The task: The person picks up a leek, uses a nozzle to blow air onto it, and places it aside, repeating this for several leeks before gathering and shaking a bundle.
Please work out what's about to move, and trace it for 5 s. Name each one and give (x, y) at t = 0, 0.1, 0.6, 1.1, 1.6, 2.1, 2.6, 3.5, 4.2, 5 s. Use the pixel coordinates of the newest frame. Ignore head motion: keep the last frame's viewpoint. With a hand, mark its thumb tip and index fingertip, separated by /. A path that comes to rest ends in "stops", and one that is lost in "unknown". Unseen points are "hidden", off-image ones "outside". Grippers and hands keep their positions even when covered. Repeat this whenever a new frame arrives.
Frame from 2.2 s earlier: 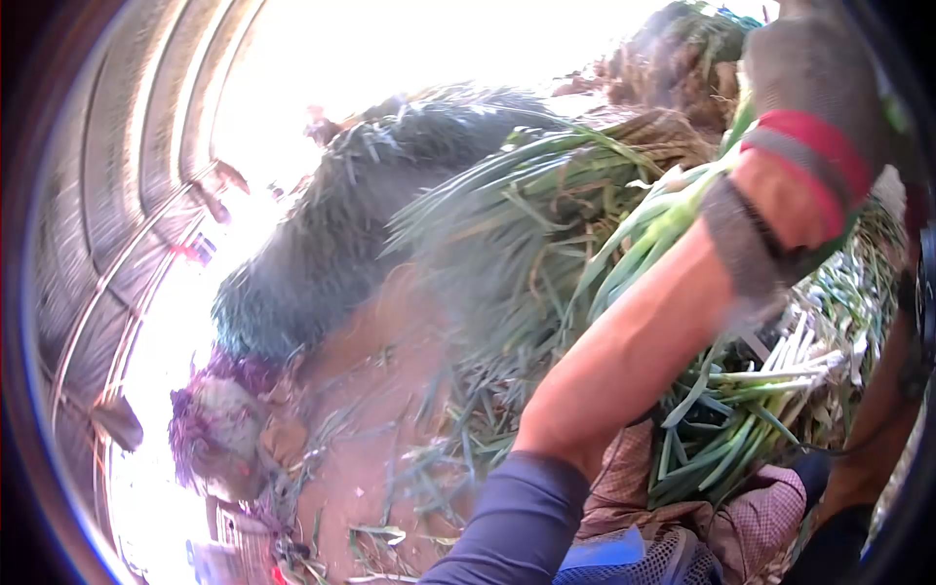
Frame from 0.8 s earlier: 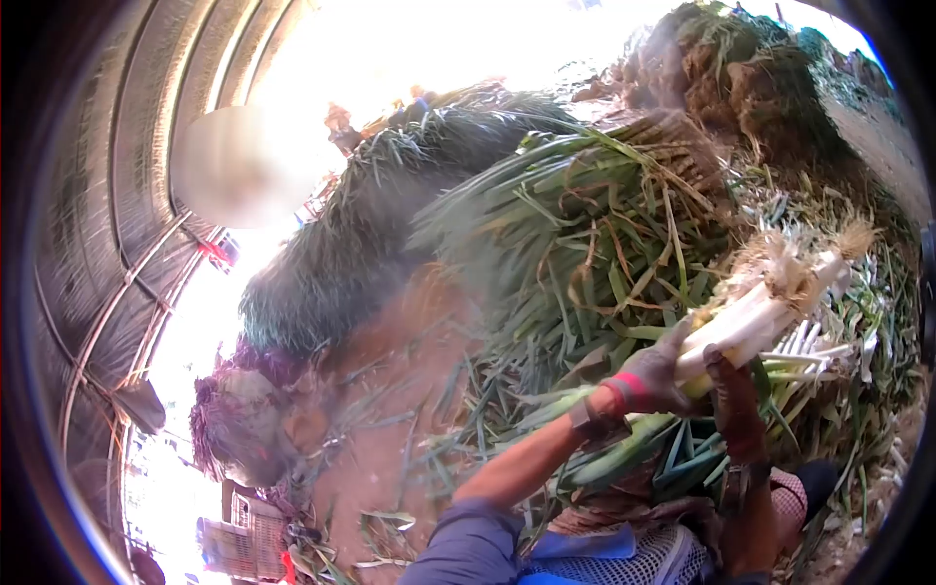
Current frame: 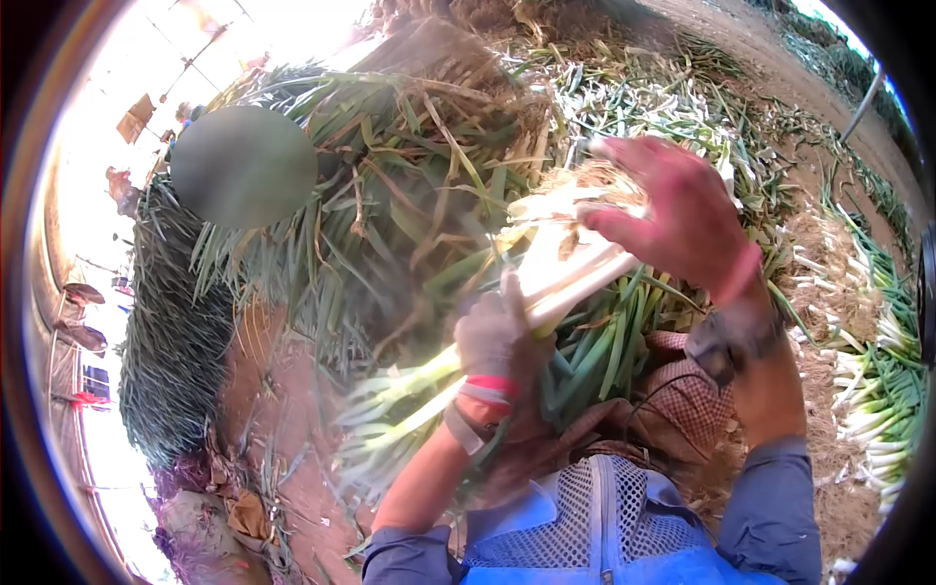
bundle of leeks: (524, 310) (530, 321) (535, 320) (525, 320) (524, 333) (481, 278) (486, 280) (479, 292) (459, 300) (512, 297)
left hand: (545, 325)/(505, 266) (548, 328)/(522, 272) (552, 330)/(539, 273) (531, 321)/(533, 284) (540, 333)/(543, 289) (496, 312)/(473, 261) (492, 319)/(475, 271) (495, 344)/(465, 283) (472, 338)/(446, 290) (523, 341)/(494, 263)
right hand: (586, 211)/(606, 149) (574, 231)/(593, 160) (657, 167)/(655, 156) (684, 115)/(691, 122) (624, 192)/(624, 182) (733, 275)/(737, 265) (632, 173)/(643, 125) (566, 181)/(558, 152) (709, 96)/(717, 102) (570, 142)/(550, 131)

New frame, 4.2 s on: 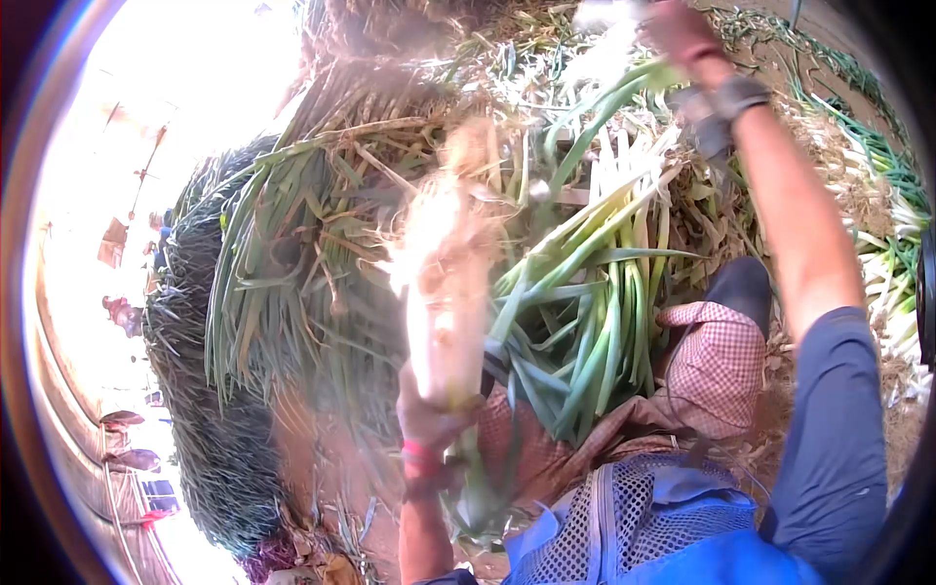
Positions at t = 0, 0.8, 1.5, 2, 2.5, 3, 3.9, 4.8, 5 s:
bundle of leeks: (446, 358) (478, 343) (499, 311) (528, 312) (534, 329) (532, 327) (531, 318) (477, 335) (472, 344)
left hand: (471, 391)/(430, 353) (516, 389)/(465, 317) (531, 390)/(470, 302) (529, 378)/(467, 305) (567, 412)/(531, 371) (453, 460)/(437, 441) (410, 482)/(416, 488) (540, 384)/(574, 358) (556, 366)/(586, 340)
right hand: (641, 38)/(653, 42) (476, 187)/(465, 164) (523, 349)/(541, 329) (545, 284)/(548, 256) (552, 327)/(531, 293) (566, 341)/(536, 299) (572, 349)/(542, 302) (562, 335)/(551, 318) (538, 331)/(534, 320)

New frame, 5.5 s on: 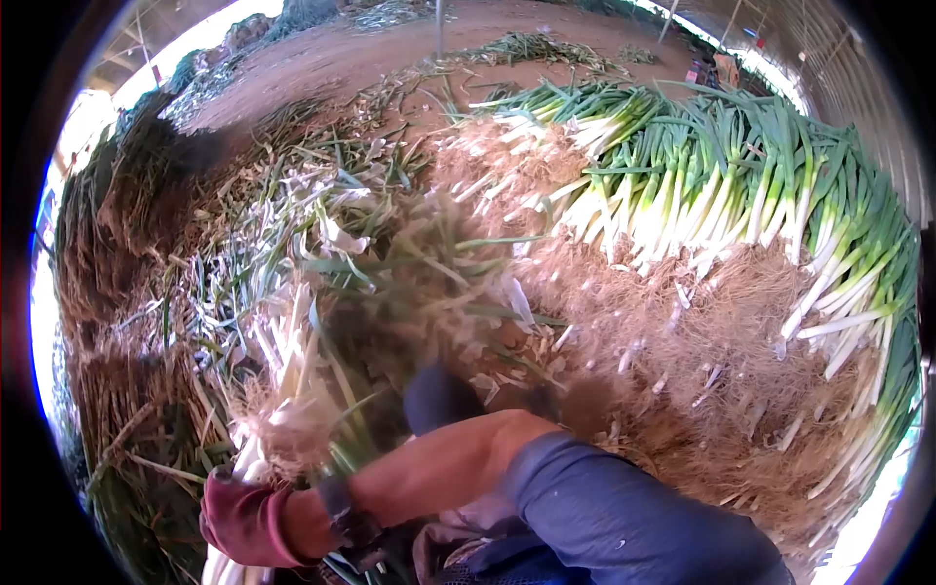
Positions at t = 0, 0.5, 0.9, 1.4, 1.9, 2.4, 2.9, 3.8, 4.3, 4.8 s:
bundle of leeks: (256, 490) (377, 93) (578, 149) (578, 149) hidden hidden hidden hidden hidden hidden
bundle of leeks: (300, 358) (300, 358) (300, 358) (300, 358) (300, 358) (320, 434) (316, 431) (316, 435) (281, 439) (266, 448)
left hand: (249, 523)/(250, 496) (546, 111)/(517, 78) (354, 328)/(334, 301) (296, 479)/(299, 474) (278, 449)/(256, 436) (305, 401)/(278, 391) (268, 409)/(266, 411) (284, 416)/(292, 411) (266, 443)/(267, 427) (251, 465)/(252, 446)
right hand: (236, 520)/(224, 504) (473, 131)/(495, 110) (501, 200)/(507, 213) (360, 367)/(365, 368) (334, 424)/(333, 395) (379, 343)/(391, 345) (362, 363)/(375, 356) (310, 408)/(324, 402) (277, 426)/(278, 418) (264, 440)/(251, 431)

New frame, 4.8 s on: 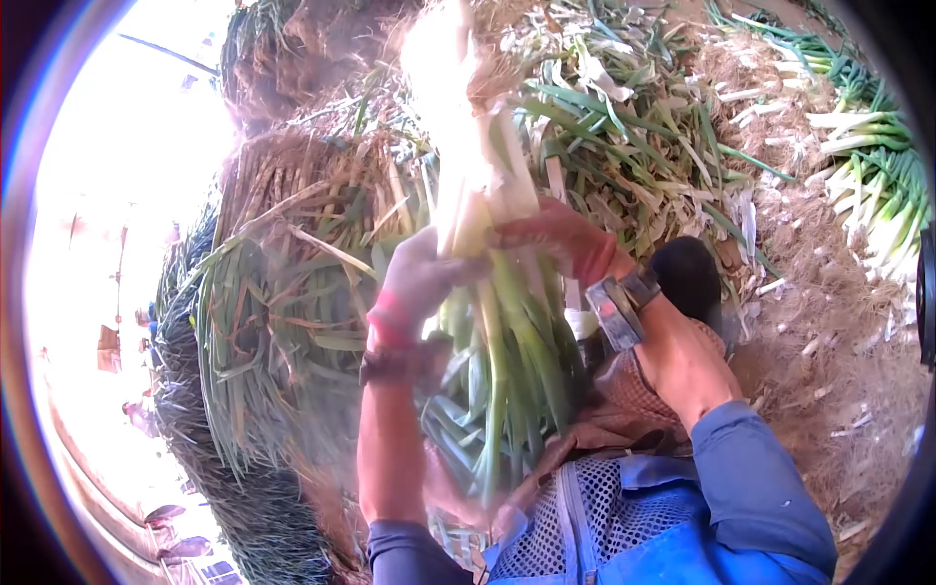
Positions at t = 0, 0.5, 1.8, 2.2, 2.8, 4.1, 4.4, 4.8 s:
bundle of leeks: (490, 249) (258, 255) (430, 379) (419, 391) (434, 394) (475, 397) (452, 413) (419, 405)
left hand: (468, 262)/(475, 241) (90, 245)/(109, 188) (442, 432)/(385, 393) (428, 432)/(369, 404) (450, 433)/(367, 411) (447, 411)/(408, 384) (450, 441)/(382, 409) (440, 444)/(369, 414)
right hand: (499, 238)/(482, 223) (135, 177)/(147, 123) (453, 343)/(439, 327) (505, 278)/(508, 263) (537, 139)/(573, 115) (447, 209)/(449, 197) (648, 32)/(649, 17) (475, 260)/(439, 198)

